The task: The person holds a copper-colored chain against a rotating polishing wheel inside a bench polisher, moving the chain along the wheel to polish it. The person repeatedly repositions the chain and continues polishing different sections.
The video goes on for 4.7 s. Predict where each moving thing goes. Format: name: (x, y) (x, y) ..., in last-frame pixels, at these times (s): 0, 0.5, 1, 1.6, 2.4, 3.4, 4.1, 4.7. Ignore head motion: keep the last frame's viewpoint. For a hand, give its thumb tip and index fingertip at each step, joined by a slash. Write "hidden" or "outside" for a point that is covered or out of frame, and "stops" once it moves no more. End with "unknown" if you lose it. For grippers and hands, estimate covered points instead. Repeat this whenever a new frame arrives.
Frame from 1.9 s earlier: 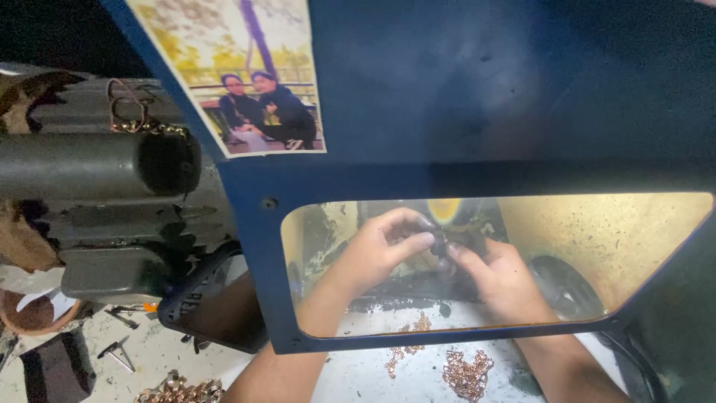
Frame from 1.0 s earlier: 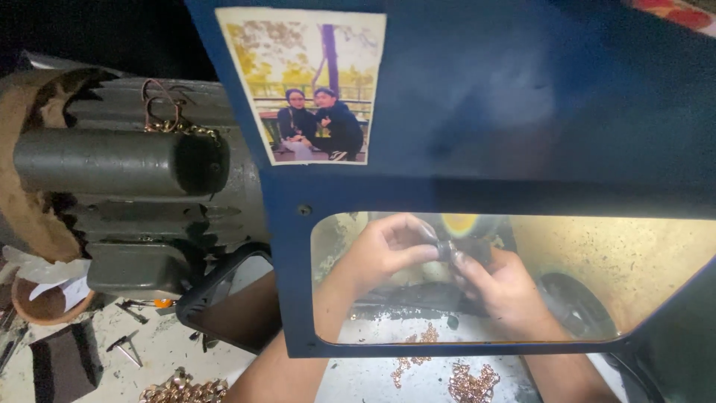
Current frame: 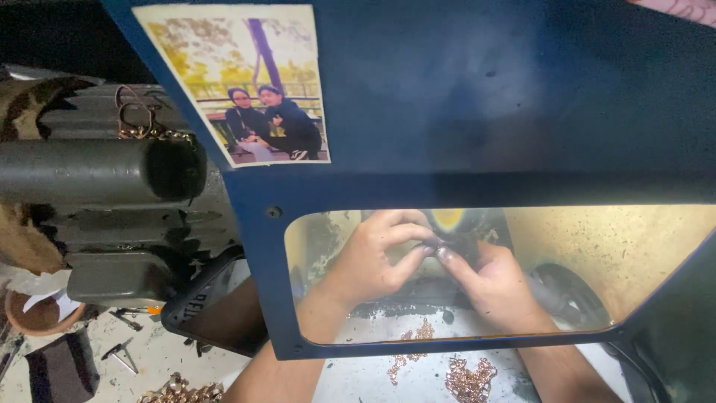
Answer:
thin copper-colored chain: (439, 249) (435, 248) (439, 246) (439, 253) (433, 252) (442, 238) (439, 233) (441, 253)
left hand: (427, 246)/(436, 244) (438, 249)/(438, 244) (434, 245)/(438, 240) (429, 253)/(437, 246) (432, 248)/(433, 234) (438, 232)/(444, 230) (434, 231)/(435, 230) (436, 257)/(437, 248)
right hand: (443, 252)/(433, 247) (439, 257)/(469, 282) (444, 256)/(434, 246) (442, 258)/(435, 250) (439, 258)/(433, 256) (445, 237)/(451, 253) (443, 230)/(472, 266) (443, 255)/(424, 253)

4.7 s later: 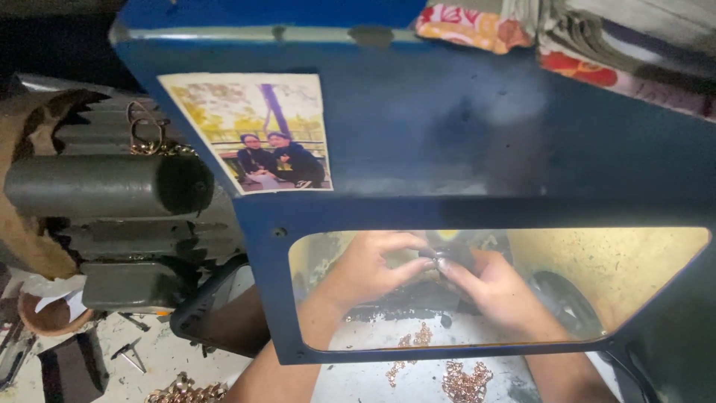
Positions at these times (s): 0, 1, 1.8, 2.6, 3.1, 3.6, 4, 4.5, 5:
thin copper-colored chain: (439, 261) (438, 259) (435, 259) (434, 260) (443, 246) (433, 243) (434, 255) (429, 250) (434, 254)
left hand: (433, 265)/(435, 256) (428, 262)/(433, 248) (430, 258)/(432, 245) (425, 249)/(437, 251) (435, 237)/(437, 229) (433, 242)/(421, 215) (430, 243)/(428, 232) (411, 237)/(407, 209) (429, 246)/(428, 233)
right hand: (441, 263)/(423, 260) (441, 261)/(434, 254) (438, 256)/(467, 286) (437, 264)/(431, 275) (447, 241)/(456, 275) (435, 254)/(433, 262) (425, 255)/(435, 265) (441, 254)/(452, 255) (426, 263)/(434, 267)

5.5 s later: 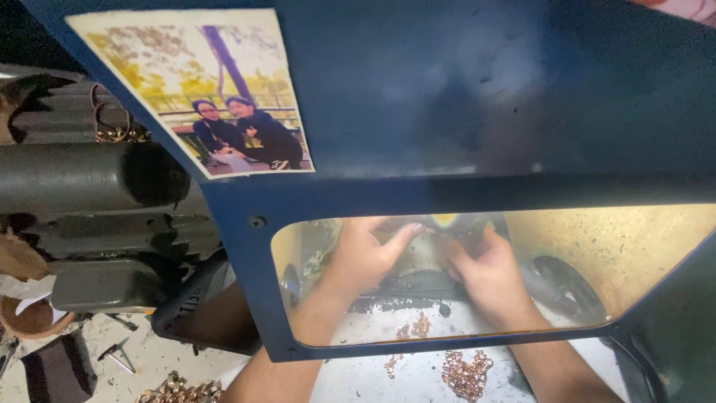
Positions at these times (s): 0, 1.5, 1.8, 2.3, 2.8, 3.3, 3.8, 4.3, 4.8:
thin copper-colored chain: (432, 233) (429, 238) (428, 247) (429, 242) (430, 228) stops
left hand: (422, 229)/(423, 208) (424, 239)/(405, 199) (432, 229)/(430, 214) (421, 221)/(396, 194) (427, 219)/(404, 189) (431, 223)/(416, 200) (424, 218)/(407, 205) (430, 224)/(418, 210) (428, 223)/(417, 212)
right hand: (442, 239)/(445, 243) (435, 254)/(434, 236) (409, 256)/(425, 254) (431, 250)/(423, 254) (439, 228)/(431, 239) (443, 227)/(437, 236) (428, 222)/(441, 246) (442, 228)/(438, 228) (442, 233)/(439, 237)

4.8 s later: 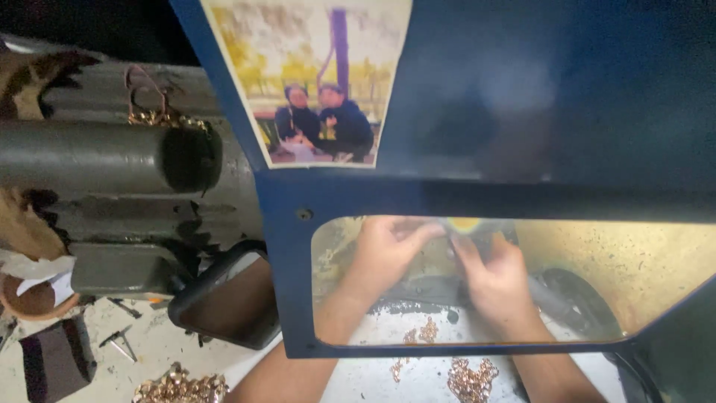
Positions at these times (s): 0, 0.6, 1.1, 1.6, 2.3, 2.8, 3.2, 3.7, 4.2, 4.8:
right hand: (456, 239)/(452, 243) (457, 241)/(451, 242) (453, 242)/(451, 236) (456, 242)/(452, 244) (454, 243)/(450, 243) (455, 242)/(450, 244) (451, 241)/(445, 250) (451, 235)/(446, 251) (448, 228)/(442, 250) (455, 232)/(457, 267)

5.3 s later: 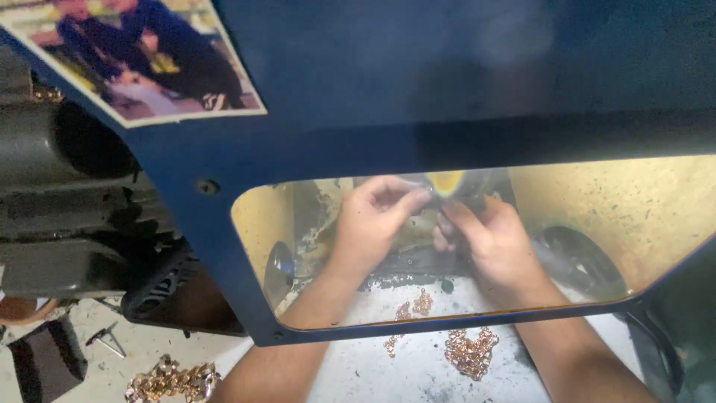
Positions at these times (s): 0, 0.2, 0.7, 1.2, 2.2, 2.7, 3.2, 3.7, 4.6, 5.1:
thin copper-colored chain: (436, 203) (433, 199) (481, 285) (473, 324) (464, 341) (465, 337) (454, 237) (446, 206) (441, 202) (436, 199)
black cylindrical backing piece: (465, 201) (462, 198) (500, 271) (507, 346) (497, 330) (496, 334) (477, 239) (469, 211) (468, 207) (463, 206)
left hand: (432, 191)/(422, 183) (427, 188)/(417, 181) (479, 292)/(475, 267) (481, 342)/(458, 353) (466, 328)/(463, 321) (468, 327)/(463, 317) (442, 245)/(440, 227) (436, 209)/(431, 195) (433, 207)/(428, 194) (427, 204)/(424, 192)
right hand: (439, 200)/(447, 235) (436, 195)/(444, 232) (493, 297)/(479, 292) (489, 362)/(522, 378) (465, 342)/(460, 352) (461, 339)/(479, 368) (455, 244)/(447, 252) (452, 212)/(454, 225) (449, 204)/(448, 213) (442, 199)/(443, 219)

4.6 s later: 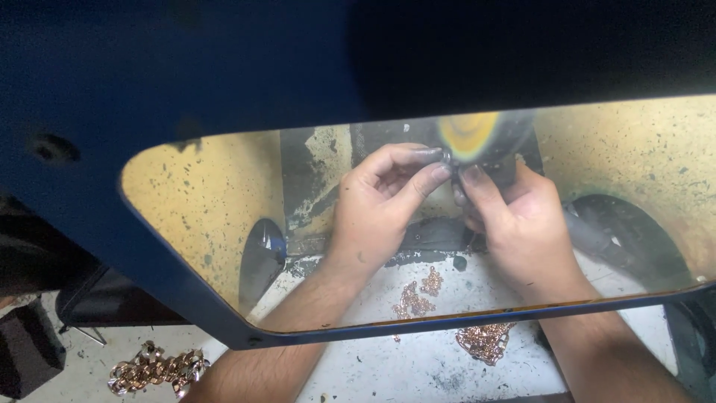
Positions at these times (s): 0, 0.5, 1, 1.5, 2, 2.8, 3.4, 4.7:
thin copper-colored chain: (456, 167) (450, 163) (456, 167) (461, 170) (453, 178) (449, 171) (449, 193) (444, 197)
black cylindrical backing piece: (490, 172) (484, 171) (489, 173) (490, 175) (482, 178) (479, 174) (474, 197) (467, 199)
left hand: (447, 174)/(440, 157) (439, 169)/(435, 155) (445, 175)/(441, 159) (444, 178)/(439, 163) (440, 175)/(431, 158) (437, 174)/(437, 169) (443, 182)/(435, 161) (439, 191)/(423, 169)
right hand: (466, 169)/(464, 180) (457, 163)/(457, 187) (468, 174)/(457, 174) (467, 179)/(464, 195) (464, 182)/(454, 191) (466, 171)/(445, 179) (450, 206)/(440, 183) (443, 215)/(426, 191)

